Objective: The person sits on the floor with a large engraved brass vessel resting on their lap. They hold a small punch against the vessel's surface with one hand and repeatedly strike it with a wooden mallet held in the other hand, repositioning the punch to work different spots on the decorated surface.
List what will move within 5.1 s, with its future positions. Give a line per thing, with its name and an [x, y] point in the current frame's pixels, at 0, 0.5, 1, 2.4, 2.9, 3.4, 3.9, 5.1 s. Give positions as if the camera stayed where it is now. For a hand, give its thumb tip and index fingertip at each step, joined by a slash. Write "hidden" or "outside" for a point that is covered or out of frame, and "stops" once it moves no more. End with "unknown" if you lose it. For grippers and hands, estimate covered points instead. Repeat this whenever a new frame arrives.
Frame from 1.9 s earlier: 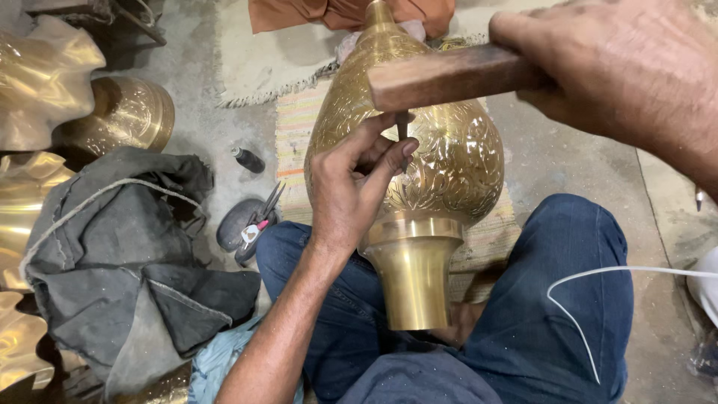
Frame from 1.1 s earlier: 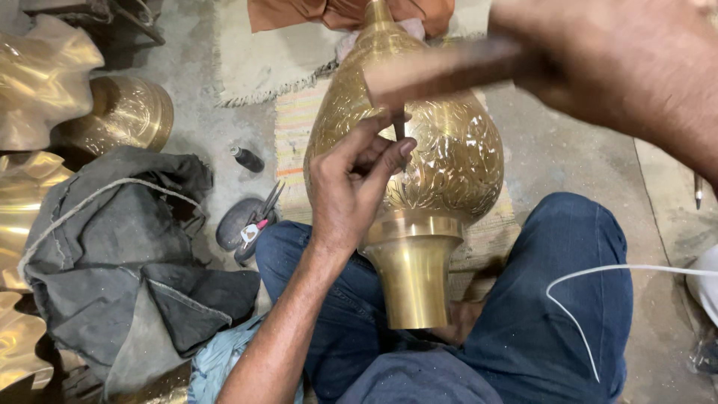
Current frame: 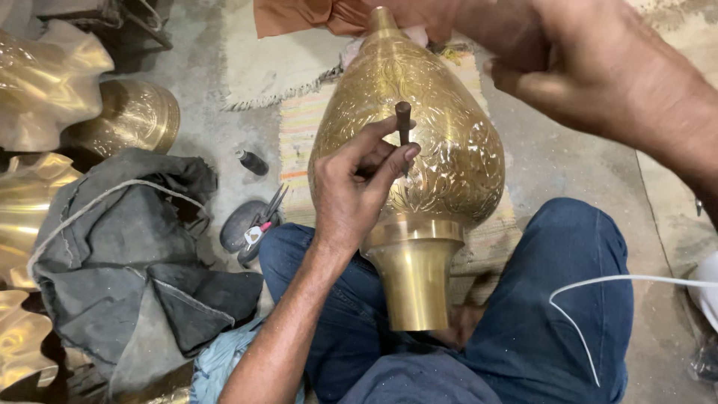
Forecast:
wooden stick mallet: [505, 28] [508, 31] [610, 27] [530, 34] [521, 37] [523, 35] [487, 120] [501, 17]
right hand: [506, 85]/[522, 58] [505, 87]/[505, 56] [550, 53]/[569, 47] [510, 85]/[534, 78] [514, 89]/[522, 78] [501, 74]/[504, 43] [501, 143]/[500, 110] [484, 68]/[496, 53]

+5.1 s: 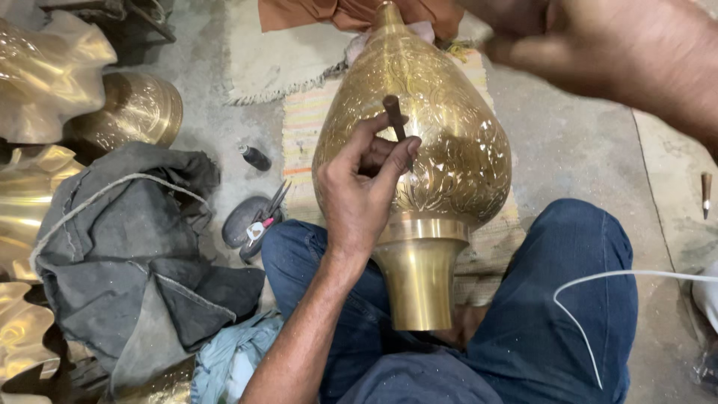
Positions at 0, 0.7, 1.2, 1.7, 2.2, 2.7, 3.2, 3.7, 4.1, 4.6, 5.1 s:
small dark metal punch: [399, 131] [400, 130] [398, 128] [401, 135] [399, 136] [401, 135] [375, 125] [389, 130] stops
wooden stick mallet: [510, 13] [514, 14] [511, 14] [485, 66] [480, 70] [474, 36] [477, 70] [460, 29] [434, 39] [451, 42] [451, 45]
left hand: [412, 145]/[396, 123] [412, 143]/[394, 119] [409, 144]/[393, 117] [410, 145]/[394, 124] [408, 146]/[393, 126] [412, 149]/[394, 130] [397, 134]/[380, 121] [402, 140]/[381, 122] [402, 139]/[385, 123] [403, 138]/[386, 125] [400, 139]/[382, 119]
right hand: [492, 66]/[504, 51] [486, 63]/[520, 47] [499, 49]/[520, 36] [504, 55]/[475, 43] [492, 60]/[465, 47] [507, 74]/[513, 53] [500, 64]/[499, 50] [469, 31]/[457, 10] [466, 44]/[475, 23] [467, 39]/[472, 18] [464, 48]/[474, 27]

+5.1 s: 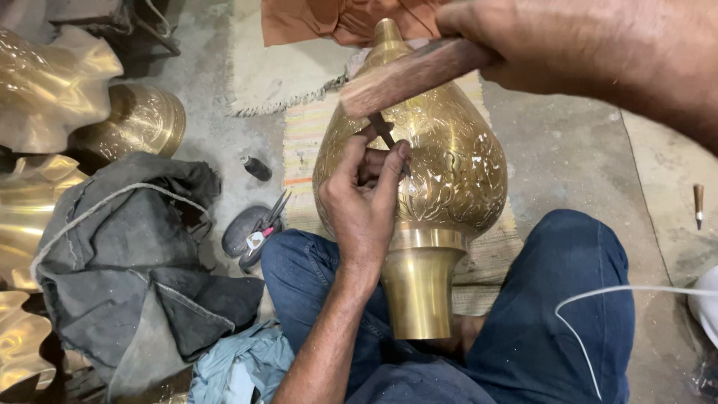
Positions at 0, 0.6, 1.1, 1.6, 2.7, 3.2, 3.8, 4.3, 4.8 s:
small dark metal punch: [387, 138] [389, 139] [392, 137] [393, 138] hidden [432, 135] [439, 139] stops
wooden stick mallet: [449, 59] [446, 64] [451, 68] [449, 68] [467, 81] [501, 149] [525, 120] [530, 121] [579, 100]
left hand: [399, 150]/[382, 130] [400, 148]/[382, 124] [402, 147]/[386, 126] [403, 148]/[388, 125] [380, 146]/[371, 126] [431, 156]/[429, 124] [430, 169]/[432, 137] [439, 166]/[442, 133] [441, 163]/[443, 128]
right hand: [461, 62]/[470, 43] [470, 63]/[490, 51] [469, 65]/[471, 47] [478, 69]/[491, 56] [496, 86]/[495, 57] [515, 177]/[523, 149] [532, 141]/[544, 110] [542, 129]/[561, 112] [538, 148]/[555, 121]

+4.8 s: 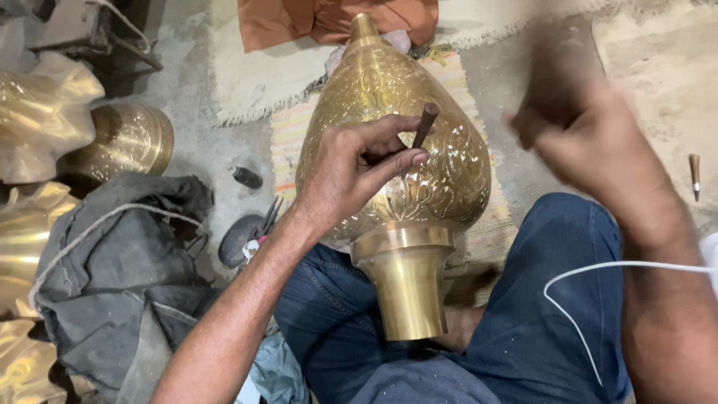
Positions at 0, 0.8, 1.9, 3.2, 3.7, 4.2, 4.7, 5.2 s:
wooden stick mallet: [555, 84] [528, 116] [536, 102] [613, 82] [597, 83] [588, 92] [537, 112] [529, 124]
left hand: [421, 160]/[421, 125] [422, 156]/[423, 118] [426, 153]/[427, 118] [428, 154]/[431, 119] [428, 154]/[429, 120] [429, 157]/[434, 122] [430, 158]/[436, 122] [408, 145]/[414, 115]
right hand: [520, 136]/[533, 107] [537, 147]/[550, 130] [530, 135]/[548, 104] [541, 110]/[553, 120] [540, 122]/[550, 111] [534, 143]/[548, 123] [534, 157]/[550, 131] [542, 145]/[562, 126]

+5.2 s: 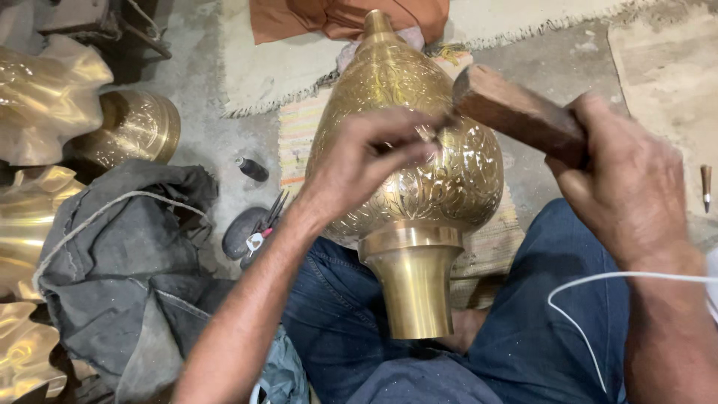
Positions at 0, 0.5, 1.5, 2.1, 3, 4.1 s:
small dark metal punch: [435, 132] [398, 116] stops
wooden stick mallet: [544, 126] [498, 107] [488, 13] [488, 45] [463, 14] outside
left hand: [421, 142]/[428, 112] [410, 132]/[394, 110] [410, 130]/[399, 109] [411, 131]/[398, 114] [407, 130]/[397, 116] [406, 131]/[397, 109]
right hand: [556, 148]/[578, 130] [520, 125]/[518, 99] [513, 44]/[520, 12] [526, 65]/[521, 36] [498, 44]/[516, 29] [502, 44]/[508, 30]

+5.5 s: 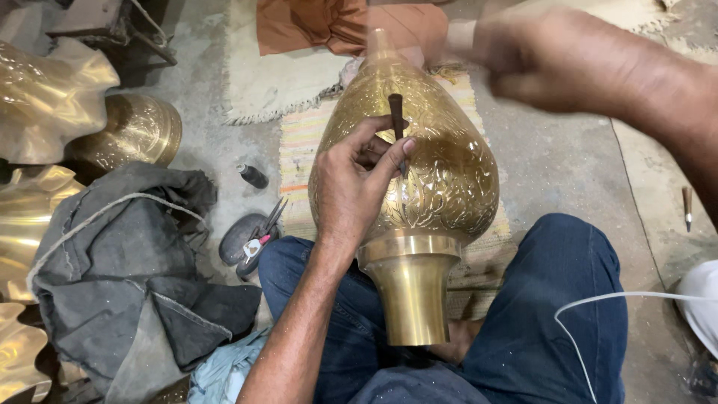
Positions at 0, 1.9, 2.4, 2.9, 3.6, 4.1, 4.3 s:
small dark metal punch: [398, 130] hidden hidden [232, 174] [385, 148] [411, 152] [403, 151]
wooden stick mallet: [466, 39] hidden hidden hidden [511, 143] [496, 145] [498, 115]

